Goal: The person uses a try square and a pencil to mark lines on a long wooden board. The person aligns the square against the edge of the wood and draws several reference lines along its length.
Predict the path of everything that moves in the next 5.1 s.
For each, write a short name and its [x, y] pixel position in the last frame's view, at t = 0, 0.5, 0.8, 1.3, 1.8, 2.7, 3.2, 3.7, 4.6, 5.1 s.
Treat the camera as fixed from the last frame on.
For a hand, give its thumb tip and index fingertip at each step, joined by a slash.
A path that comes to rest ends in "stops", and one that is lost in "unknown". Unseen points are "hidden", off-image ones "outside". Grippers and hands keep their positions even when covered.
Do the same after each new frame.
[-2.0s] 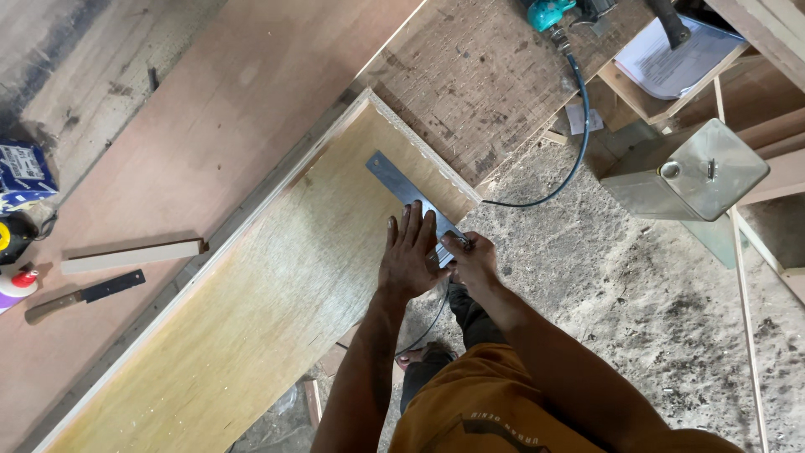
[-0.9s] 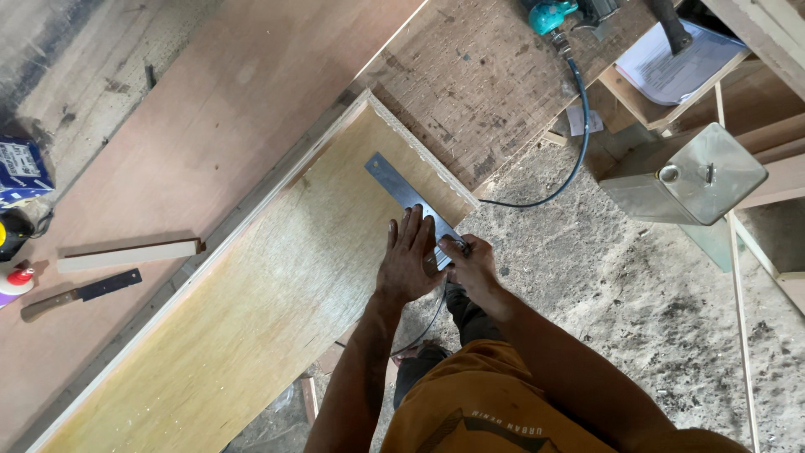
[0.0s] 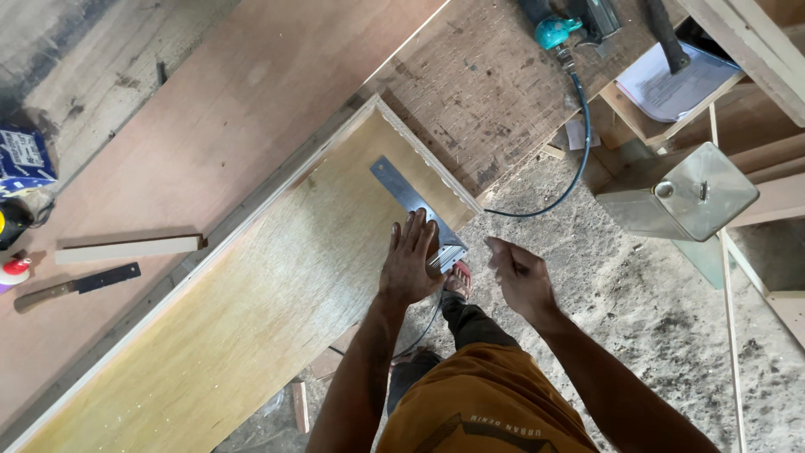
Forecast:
metal try square: [420, 208] [414, 207] [412, 206] [415, 207] [402, 233] [361, 193] [381, 209] [392, 204] stops
dark pencil: [511, 260] [420, 180] [408, 170] [501, 261] [491, 294] [418, 284] [436, 294] [455, 287] [455, 268] [460, 265]
left hand: [448, 274]/[434, 220] [441, 277]/[433, 223] [440, 277]/[432, 223] [444, 280]/[432, 224] [398, 294]/[416, 265] [358, 225]/[342, 191] [365, 242]/[370, 201] [375, 237]/[380, 199] [381, 231]/[383, 199] [381, 232]/[383, 200]
right hand: [499, 248]/[486, 242] [403, 176]/[398, 169] [392, 169]/[388, 164] [492, 262]/[487, 261] [477, 292]/[472, 287] [404, 278]/[404, 271] [425, 285]/[424, 279] [445, 284]/[444, 277] [446, 263]/[446, 258] [450, 259]/[448, 253]

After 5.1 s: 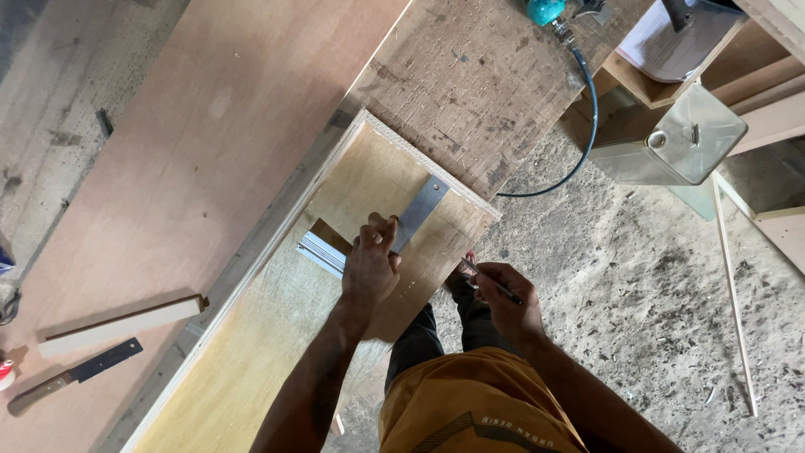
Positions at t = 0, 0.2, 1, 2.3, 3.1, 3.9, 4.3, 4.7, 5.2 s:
metal try square: [406, 224] [406, 223] [449, 257] [445, 254] [390, 213] stops
dark pencil: [492, 281] [490, 281] [510, 300] [526, 300] [499, 282] [453, 223] [449, 218] stops
left hand: [398, 257]/[393, 222] [398, 256]/[393, 221] [437, 292]/[433, 253] [436, 289]/[431, 250] [382, 250]/[378, 211] stops
right hand: [480, 277]/[475, 270] [479, 276]/[475, 270] [499, 294]/[496, 285] [515, 297]/[511, 288] [488, 276]/[484, 268] [440, 224]/[438, 214] [435, 217]/[431, 208] [436, 217]/[430, 209] [432, 220]/[426, 215]

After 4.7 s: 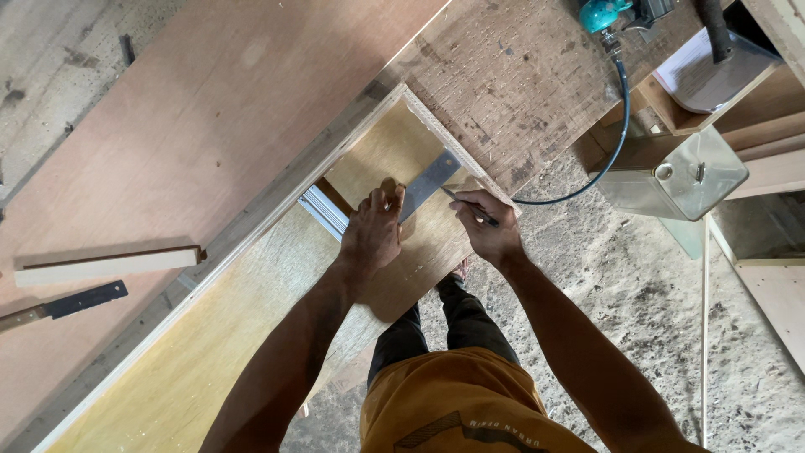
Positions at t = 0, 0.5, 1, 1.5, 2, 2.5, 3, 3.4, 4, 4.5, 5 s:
metal try square: [411, 196] [412, 198] [412, 197] [382, 205] [374, 184] [366, 189] [354, 182] [354, 183] [348, 177] stops
dark pencil: [470, 205] [469, 208] [482, 212] [423, 280] [423, 269] [437, 210] [496, 186] [499, 167] [496, 165] [451, 128] [407, 90]
left hand: [399, 227]/[400, 188] [399, 227]/[400, 189] [398, 228]/[399, 189] [358, 215]/[370, 223] [367, 217]/[341, 202] [367, 233]/[324, 221] [354, 222]/[308, 212] [352, 226]/[308, 217] [349, 217]/[306, 211] stops
right hand: [459, 205]/[454, 196] [456, 207]/[451, 200] [469, 209]/[464, 202] [416, 306]/[404, 267] [412, 286]/[405, 258] [436, 226]/[420, 207] [482, 191]/[468, 176] [483, 170]/[468, 154] [478, 177]/[465, 161] [439, 136]/[424, 125] [392, 107]/[385, 104]

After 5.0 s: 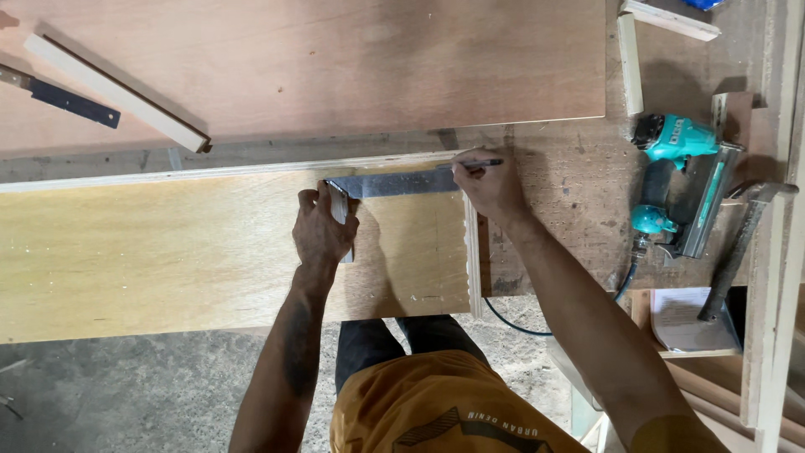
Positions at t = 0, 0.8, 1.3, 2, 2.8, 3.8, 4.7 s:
metal try square: [374, 186] [374, 186] [373, 185] [369, 194] [433, 223] stops
dark pencil: [475, 164] [466, 161] [467, 161] [512, 201] [441, 299] [433, 293] [435, 291]
left hand: [351, 219]/[322, 184] [351, 218]/[322, 184] [350, 219]/[323, 185] [343, 230]/[316, 197] [397, 198]/[407, 175] [416, 190]/[417, 170] [416, 189]/[418, 172]
right hand: [454, 166]/[451, 159] [448, 166]/[446, 163] [447, 164]/[447, 162] [498, 191]/[491, 188] [420, 304]/[433, 281] [430, 295]/[432, 276] [427, 293]/[430, 279]

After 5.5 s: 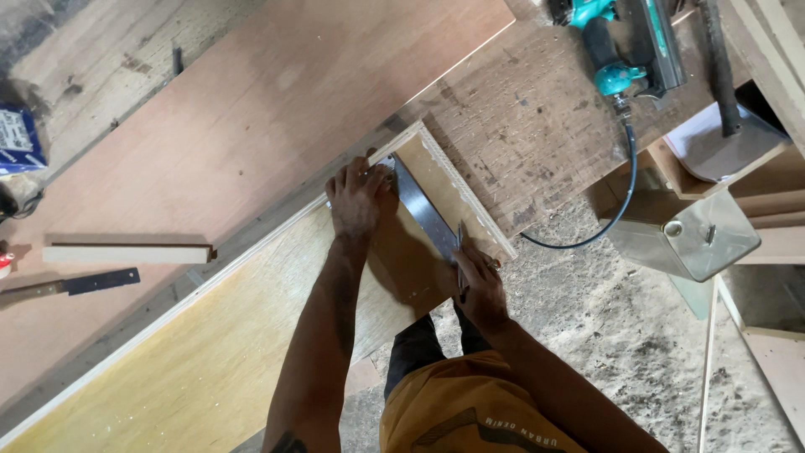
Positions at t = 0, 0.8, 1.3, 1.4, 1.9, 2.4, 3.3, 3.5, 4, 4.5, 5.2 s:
metal try square: [416, 203] [414, 204] [416, 208] [416, 208] [417, 206] [416, 208] [429, 224] [434, 231] [365, 283] [452, 261] [449, 249]
dark pencil: [459, 260] [438, 194] [413, 166] [415, 171] [457, 225] [496, 277] [481, 298] [483, 297] [494, 357] [497, 325] [485, 308]
left hand: [389, 185]/[381, 170] [385, 189]/[379, 174] [385, 190]/[378, 173] [384, 190]/[379, 173] [385, 191]/[379, 175] [384, 190]/[378, 170] [384, 218]/[386, 212] [391, 231]/[383, 214] [337, 349]/[337, 324] [462, 330]/[470, 323] [476, 313]/[461, 260]
right hand: [454, 270]/[452, 250] [425, 192]/[421, 177] [398, 165]/[392, 156] [399, 168]/[396, 161] [448, 228]/[443, 232] [486, 282]/[476, 275] [470, 286]/[474, 284] [472, 292]/[469, 291] [473, 351]/[465, 349] [468, 324]/[471, 317] [466, 295]/[465, 303]

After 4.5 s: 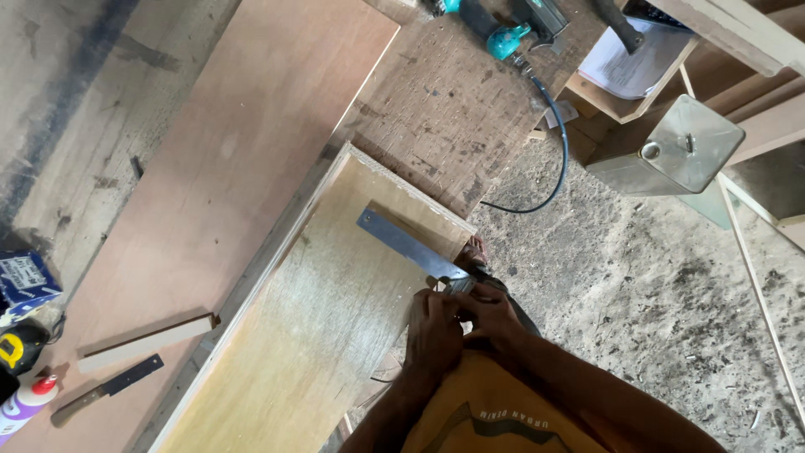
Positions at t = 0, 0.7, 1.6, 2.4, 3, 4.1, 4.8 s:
metal try square: [418, 252] [418, 242] [416, 243] [404, 232] [405, 231] [397, 228] [392, 226]
dark pencil: [481, 297] [474, 286] [476, 284] [458, 270] [460, 269] [405, 207] [415, 217]
left hand: [444, 312]/[447, 302] [457, 292]/[424, 249] [462, 283]/[420, 247] [445, 276]/[405, 236] [441, 291]/[406, 233] stops
right hand: [453, 305]/[455, 297] [451, 279]/[455, 287] [446, 283]/[455, 288] [431, 269]/[438, 276] [425, 272]/[437, 279] [387, 209]/[388, 206] [406, 222]/[398, 222]

